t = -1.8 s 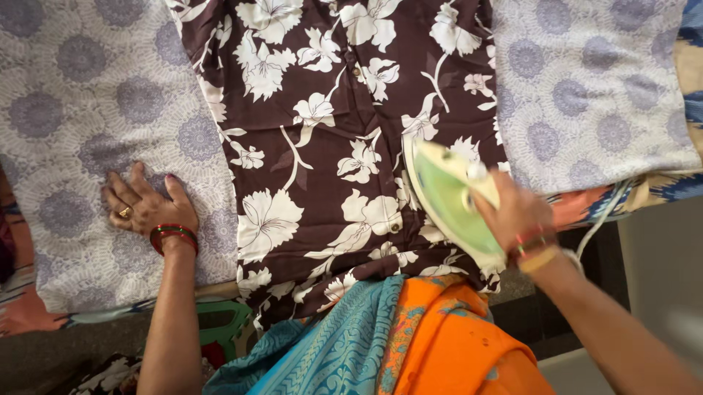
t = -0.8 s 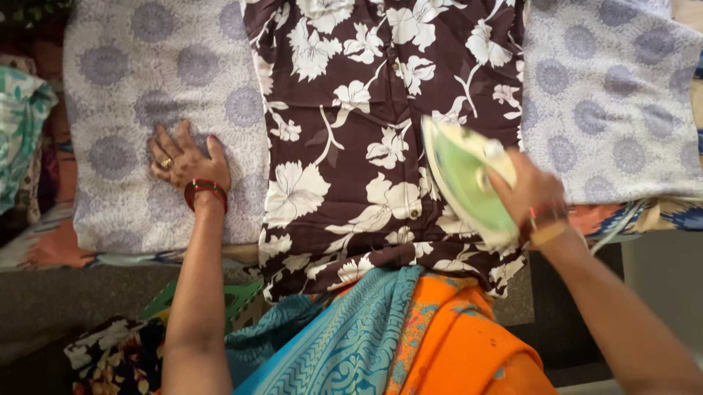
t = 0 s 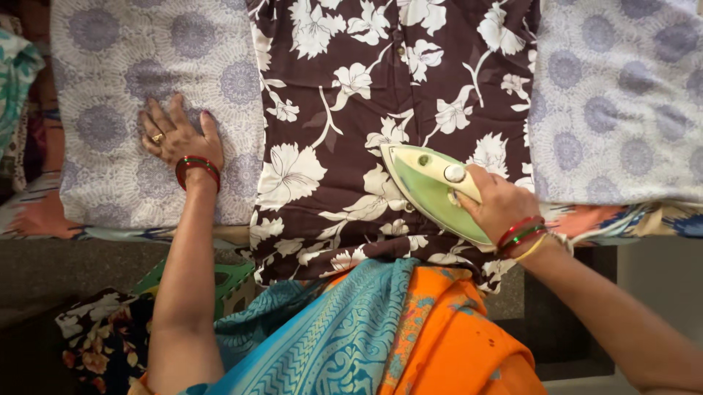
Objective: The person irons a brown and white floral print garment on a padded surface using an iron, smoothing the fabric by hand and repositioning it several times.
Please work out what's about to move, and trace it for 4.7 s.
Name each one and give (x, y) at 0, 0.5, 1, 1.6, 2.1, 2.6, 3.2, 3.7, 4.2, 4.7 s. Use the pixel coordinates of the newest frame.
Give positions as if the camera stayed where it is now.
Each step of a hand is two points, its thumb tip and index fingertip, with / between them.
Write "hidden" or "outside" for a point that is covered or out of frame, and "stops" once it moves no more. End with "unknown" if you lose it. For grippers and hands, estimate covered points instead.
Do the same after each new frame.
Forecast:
green and cream electric iron: (439, 193) (362, 28) (366, 177) outside (379, 98) outside (380, 62) outside (380, 126) (276, 2)
brown and white floral dress: (393, 134) (393, 134) (393, 134) (393, 134) (393, 134) (407, 79) (408, 91) stops
left hand: (206, 115)/(176, 96) (210, 110)/(180, 91) (211, 103)/(178, 82) (211, 93)/(178, 70) outside outside (150, 52)/(149, 57) (168, 62)/(163, 63) (171, 70)/(166, 70) (161, 64)/(156, 65)
right hand: (453, 190)/(467, 165) outside (379, 175)/(393, 148) outside (388, 85)/(410, 69) outside (384, 31)/(406, 7) outside (390, 107)/(402, 75) outside

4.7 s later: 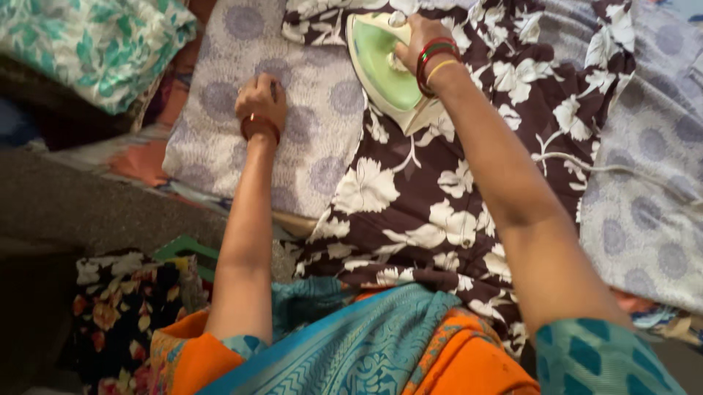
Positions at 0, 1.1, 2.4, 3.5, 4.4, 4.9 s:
green and cream electric iron: (390, 68) (374, 221) (467, 131) (628, 310) outside outside
brown and white floral dress: (456, 170) (456, 170) (456, 170) (456, 170) (456, 170) (434, 188)
left hand: (277, 84)/(273, 83) (276, 92)/(274, 89) (287, 98)/(284, 97) (282, 109)/(277, 97) (284, 269)/(266, 240) (278, 247)/(265, 243)
right hand: (398, 50)/(413, 26) (385, 207)/(384, 178) (470, 131)/(490, 118) (591, 285)/(606, 259) (685, 253)/(700, 247) unknown

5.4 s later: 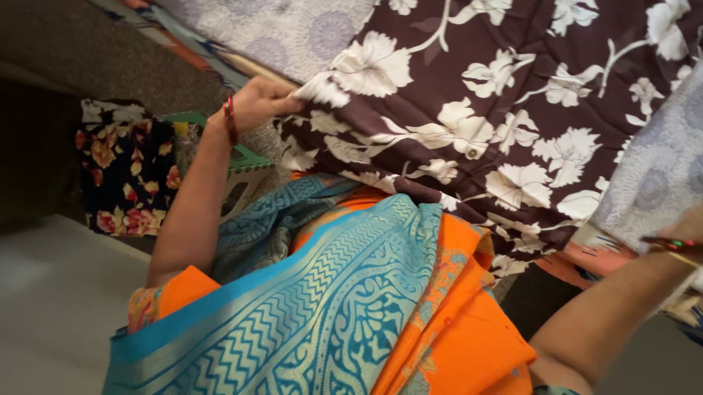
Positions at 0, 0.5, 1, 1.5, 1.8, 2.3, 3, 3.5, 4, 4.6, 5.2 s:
brown and white floral dress: (494, 104) (511, 93) (561, 71) (557, 72) (553, 75) (526, 1) (557, 96) (530, 79) outside (504, 163) outside
left hand: (299, 107)/(302, 106) (421, 15)/(431, 28) (509, 87)/(506, 88) (423, 153)/(437, 102) (360, 166)/(358, 154) outside (399, 110)/(393, 55) (469, 174)/(475, 160) outside (220, 70)/(256, 41) outside

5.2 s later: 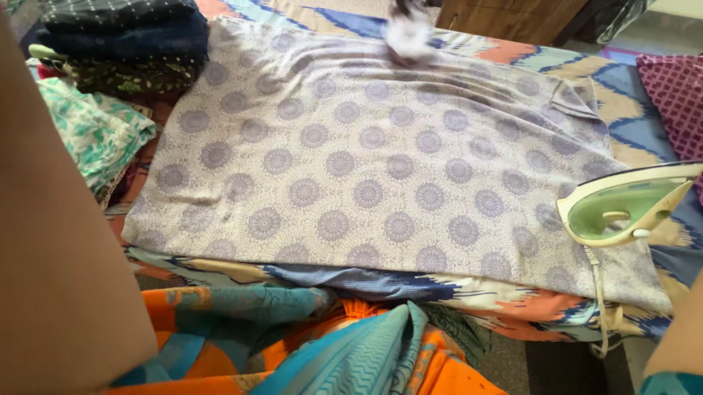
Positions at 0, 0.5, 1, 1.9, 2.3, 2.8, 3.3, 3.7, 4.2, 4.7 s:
brown and white floral dress: (409, 27) (380, 138) (360, 188) (365, 180) (364, 159) (363, 142) (383, 150) (374, 165) (358, 176) (363, 182)
left hand: (246, 109)/(247, 97) (274, 148)/(275, 146) (250, 252)/(254, 238) (397, 278)/(399, 248) (276, 164)/(263, 153) (287, 105)/(279, 113) (299, 82)/(297, 85) (293, 104)/(288, 88) (285, 195)/(277, 173) (331, 243)/(332, 228)
right hand: (617, 55)/(605, 51) (564, 181)/(556, 177) (510, 265)/(503, 263) (530, 280)/(539, 277) (500, 224)/(510, 215) (431, 124)/(437, 120) (490, 108)/(494, 112) (493, 147)/(500, 135) (489, 237)/(497, 232) (517, 248)/(516, 244)

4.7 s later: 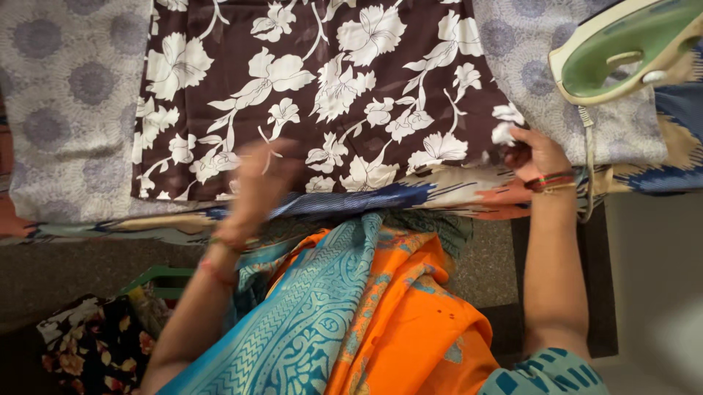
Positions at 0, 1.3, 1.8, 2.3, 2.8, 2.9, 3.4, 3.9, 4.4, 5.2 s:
green and cream electric iron: (621, 55) (621, 55) (621, 55) (623, 28) (507, 106) (491, 119) outside (502, 137) (493, 133) (490, 148)
brown and white floral dress: (313, 77) (322, 66) (309, 74) (307, 48) stops
left hand: (292, 169)/(288, 151) (425, 239)/(409, 210) (399, 245)/(399, 226) (429, 214)/(440, 181) (421, 219)/(440, 190) (420, 222)/(440, 193) (417, 222)/(435, 198) (417, 220)/(432, 199) (359, 194)/(363, 182) (329, 182)/(330, 167)
right hand: (515, 127)/(513, 121) (538, 129)/(537, 124) (490, 153)/(484, 143) (592, 65)/(635, 54) (526, 97)/(544, 80) (505, 108)/(522, 90) outside (529, 143)/(536, 116) (527, 133)/(520, 124) (533, 140)/(530, 133)

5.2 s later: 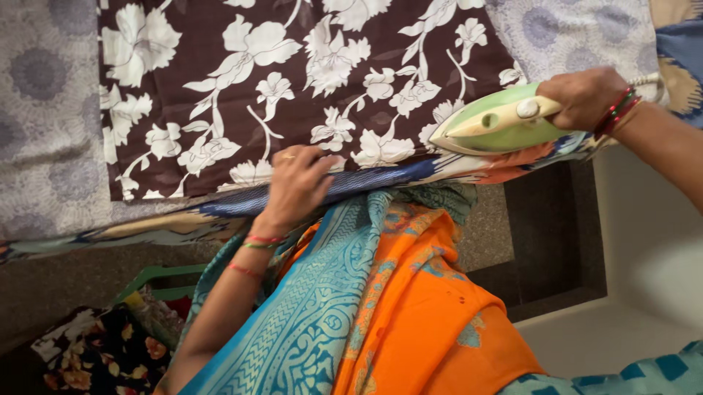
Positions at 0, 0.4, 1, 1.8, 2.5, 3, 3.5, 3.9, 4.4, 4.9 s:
green and cream electric iron: (503, 123) (424, 147) (459, 136) outside (452, 111) outside (399, 113) outside (346, 167) (286, 5)
left hand: (330, 174)/(331, 158) (328, 171)/(331, 165) (327, 180)/(329, 176) (331, 183)/(332, 179) (339, 192)/(339, 188) (334, 181)/(334, 177) (332, 180)/(332, 179) (329, 181)/(330, 179) (226, 177)/(219, 171) (140, 164)/(129, 177)
right hand: (542, 109)/(539, 101) (459, 141)/(459, 133) (491, 136)/(500, 120) outside (476, 118)/(493, 106) outside (429, 107)/(447, 90) outside (387, 159)/(394, 137) outside

